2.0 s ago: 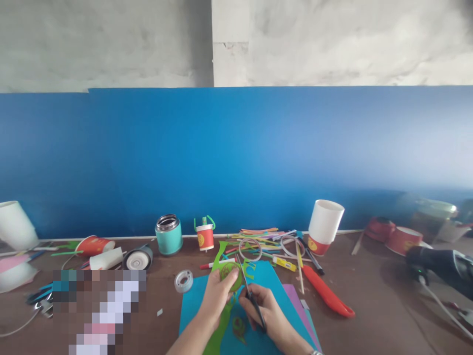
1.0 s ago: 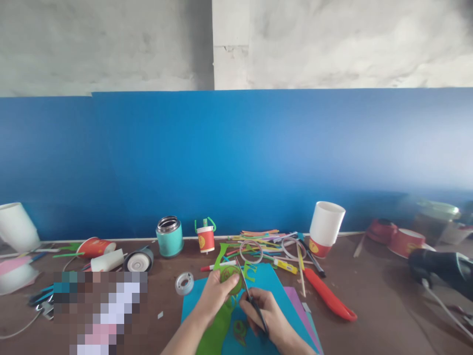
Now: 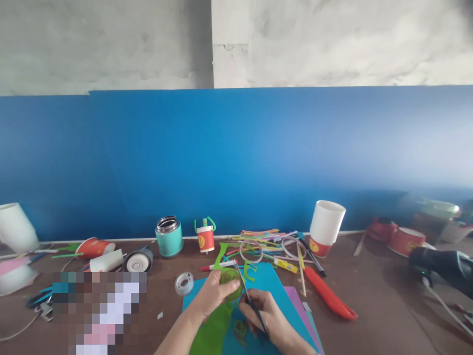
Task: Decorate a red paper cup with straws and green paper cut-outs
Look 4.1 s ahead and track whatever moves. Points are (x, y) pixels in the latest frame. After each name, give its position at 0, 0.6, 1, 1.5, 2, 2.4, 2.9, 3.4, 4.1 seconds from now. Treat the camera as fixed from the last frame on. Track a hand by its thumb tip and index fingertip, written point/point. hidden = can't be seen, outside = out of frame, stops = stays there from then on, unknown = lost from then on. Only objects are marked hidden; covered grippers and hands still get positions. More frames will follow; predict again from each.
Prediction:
green paper sheet: (216, 324) (214, 323) (213, 323) (211, 326) (213, 323) (224, 317) (222, 321) (218, 321) (223, 322)
round green paper face cut-out: (231, 283) (230, 281) (230, 283) (229, 286) (229, 285) (234, 270) stops
left hand: (242, 281)/(239, 285) (239, 276)/(239, 278) (239, 278)/(239, 279) (238, 283)/(238, 284) (239, 281)/(238, 278) (244, 271)/(243, 279) (243, 274)/(239, 282) (241, 277)/(238, 284) (243, 271)/(239, 276)
right hand: (236, 303)/(241, 312) (235, 302)/(240, 312) (236, 302)/(241, 313) (236, 306)/(242, 316) (237, 305)/(242, 315) (238, 295)/(244, 303) stops

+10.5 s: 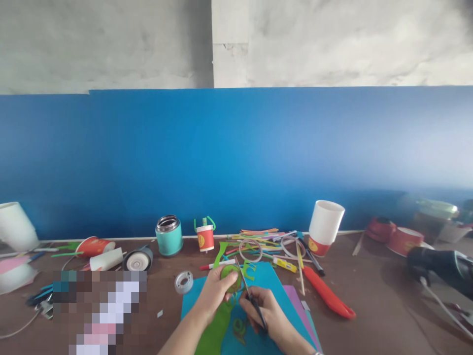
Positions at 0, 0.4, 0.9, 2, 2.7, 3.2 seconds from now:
round green paper face cut-out: (231, 277) (231, 279) (228, 279) (228, 285) (225, 289) (225, 289)
left hand: (241, 273)/(239, 277) (240, 276)/(238, 280) (238, 276)/(238, 275) (237, 283)/(238, 281) (233, 289)/(236, 283) (233, 290)/(237, 281)
right hand: (235, 302)/(241, 309) (234, 302)/(240, 310) (235, 301)/(240, 311) (236, 304)/(242, 314) (235, 309)/(239, 315) (235, 310)/(241, 319)

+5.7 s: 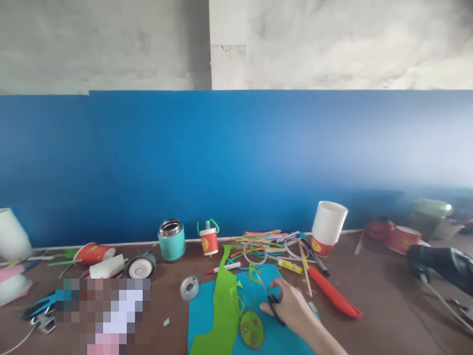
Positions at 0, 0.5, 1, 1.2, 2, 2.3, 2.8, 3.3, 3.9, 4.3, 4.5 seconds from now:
black-handled scissors: (271, 298) (279, 320) stops
red paper cup with green straws: (209, 241) (209, 241) (209, 241) (212, 241) (247, 299) (249, 300) (240, 298) (240, 298) (237, 307) stops
thin white tape roll: (295, 248) (295, 248) (295, 248) (295, 248) (295, 248) (295, 248) (296, 246) (289, 238) (258, 259) (244, 257) (246, 257)
right hand: (267, 304)/(270, 288) (272, 288)/(269, 287) (273, 289)/(269, 289) (273, 289)/(268, 290) (252, 299)/(246, 272) (242, 313)/(237, 280) (289, 247)/(286, 251) (289, 236)/(288, 243) (264, 249)/(258, 263) (243, 262)/(237, 262) (244, 262)/(237, 265)

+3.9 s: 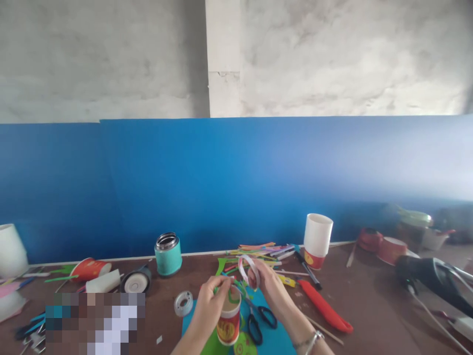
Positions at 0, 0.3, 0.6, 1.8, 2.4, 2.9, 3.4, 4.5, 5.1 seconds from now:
red paper cup with green straws: (228, 320) (227, 320) (229, 318) (227, 314) (222, 326) (226, 336) (229, 324) (236, 323) (235, 320)
thin white tape roll: (248, 271) (235, 269) (237, 269) (239, 273) (259, 279) (257, 279) (267, 287) (267, 287) hidden
left hand: (231, 279)/(236, 281) (231, 280)/(226, 262) (230, 283)/(231, 268) (225, 282)/(228, 288) (225, 274)/(224, 284) (220, 269)/(229, 271) unknown
right hand: (255, 261)/(249, 275) (235, 274)/(229, 275) (235, 274)/(229, 278) (238, 281)/(232, 286) (259, 278)/(256, 287) (240, 277)/(241, 284) (231, 288)/(233, 267) (238, 279)/(237, 286) (238, 280)/(236, 285)

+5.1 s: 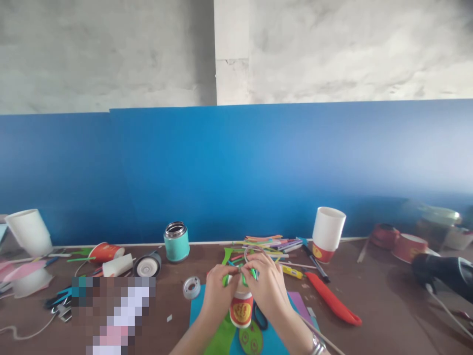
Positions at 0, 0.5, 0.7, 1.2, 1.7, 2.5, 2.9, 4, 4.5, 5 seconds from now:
red paper cup with green straws: (241, 306) (242, 302) (246, 303) (242, 320) (243, 318) (238, 302) (237, 302) (239, 306) (226, 289) (225, 289)
left hand: (237, 275)/(241, 273) (240, 273)/(242, 273) (243, 272)/(243, 276) (242, 277)/(235, 283) (238, 271)/(237, 280) (235, 270)/(235, 273) (236, 272)/(237, 276) (236, 273)/(238, 273) (225, 258)/(224, 262) (225, 259)/(225, 258)
right hand: (245, 269)/(243, 274) (243, 269)/(243, 270) (243, 268)/(244, 270) (242, 277)/(245, 282) (244, 268)/(244, 275) (244, 267)/(240, 270) (244, 269)/(239, 274) (254, 262)/(251, 265) (262, 306)/(250, 299) (258, 325)/(254, 327)

